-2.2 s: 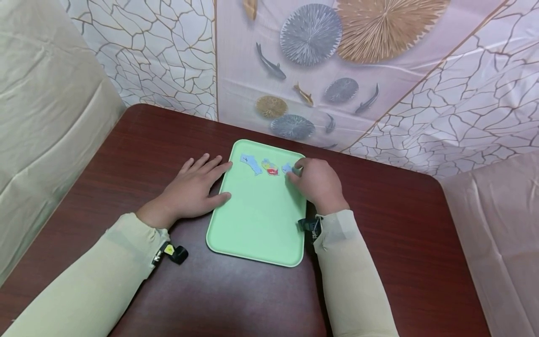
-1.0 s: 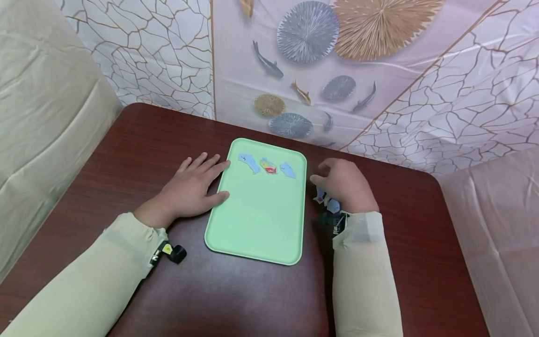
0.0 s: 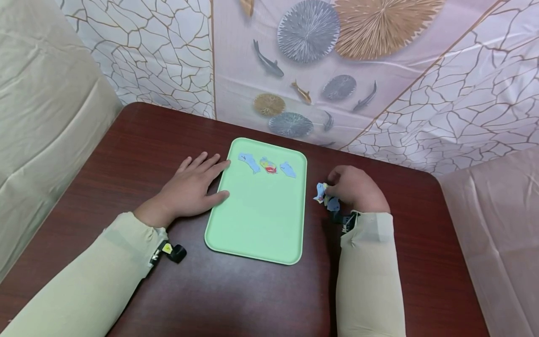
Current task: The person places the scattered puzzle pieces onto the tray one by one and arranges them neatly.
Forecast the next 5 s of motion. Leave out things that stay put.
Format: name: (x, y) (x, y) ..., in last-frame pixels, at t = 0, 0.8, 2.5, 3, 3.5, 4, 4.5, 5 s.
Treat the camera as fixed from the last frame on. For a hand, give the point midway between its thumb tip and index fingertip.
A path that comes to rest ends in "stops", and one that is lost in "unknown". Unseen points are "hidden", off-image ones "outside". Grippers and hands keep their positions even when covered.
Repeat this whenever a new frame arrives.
small yellow puzzle piece: hidden (325, 186) (322, 172) (315, 169) (304, 169) (290, 169) (281, 169) (268, 170)
right hand: (332, 187) (333, 190) (328, 176) (321, 172) (311, 173) (297, 172) (289, 172) (276, 172)

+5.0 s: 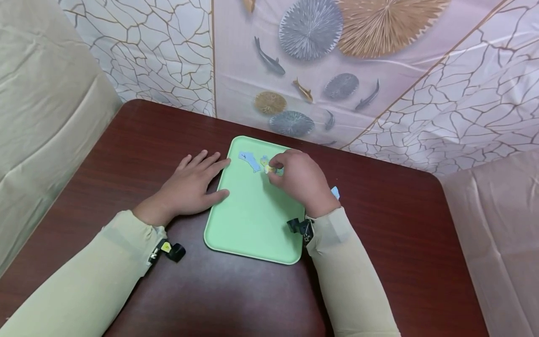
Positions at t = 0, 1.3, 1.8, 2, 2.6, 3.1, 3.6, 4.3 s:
small yellow puzzle piece: (269, 169) (240, 177) stops
right hand: (277, 171) (247, 177) (246, 178) (246, 178) (263, 170) (298, 166) (326, 175) (325, 190)

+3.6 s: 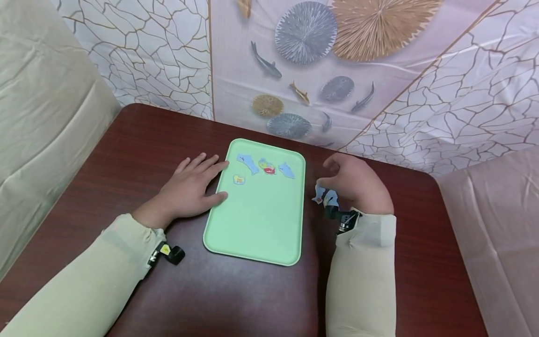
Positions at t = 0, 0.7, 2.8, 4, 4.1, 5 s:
blue puzzle piece with pink spot: (319, 194) (320, 191) (320, 185) (302, 178) (298, 178) (277, 179)
right hand: (323, 176) (323, 191) (322, 187) (304, 182) (302, 182) (280, 182)

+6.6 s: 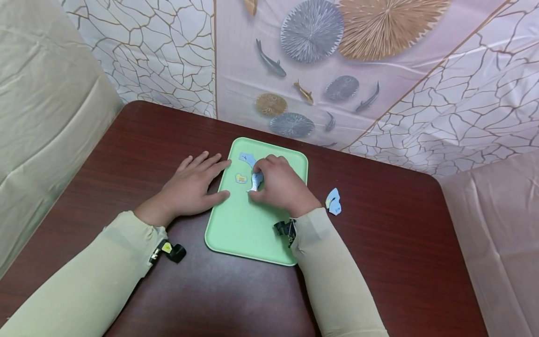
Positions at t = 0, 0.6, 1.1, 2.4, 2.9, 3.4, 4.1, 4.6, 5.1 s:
right hand: (260, 183) (258, 184) (262, 181) (316, 177) (335, 189) (336, 197) (335, 193) (334, 191) (330, 188)

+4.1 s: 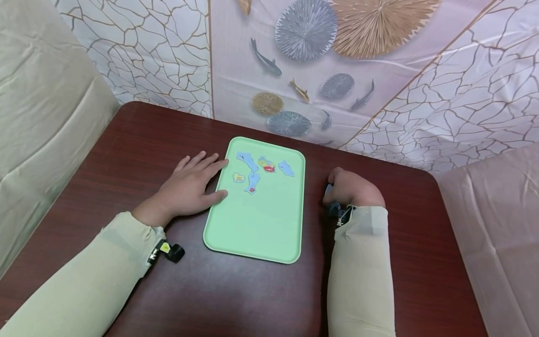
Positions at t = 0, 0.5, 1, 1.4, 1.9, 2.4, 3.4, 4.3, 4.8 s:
curved blue and pale yellow puzzle piece: (328, 190) (326, 188) (323, 184) (319, 179) (314, 175) (312, 172) (292, 171) (271, 178) (267, 179)
right hand: (332, 190) (331, 189) (327, 186) (321, 181) (319, 179) (317, 176) (301, 173) (277, 182) (273, 184)

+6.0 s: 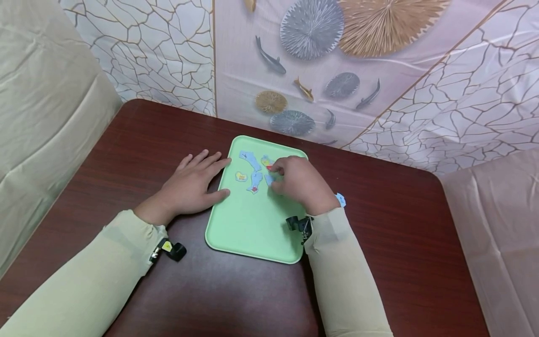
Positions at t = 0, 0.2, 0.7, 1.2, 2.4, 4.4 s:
light blue angular puzzle piece: (340, 199) (340, 199) (340, 199) (340, 199) (334, 195) (337, 176)
right hand: (279, 179) (286, 177) (308, 175) (318, 180) (341, 199) (339, 180)

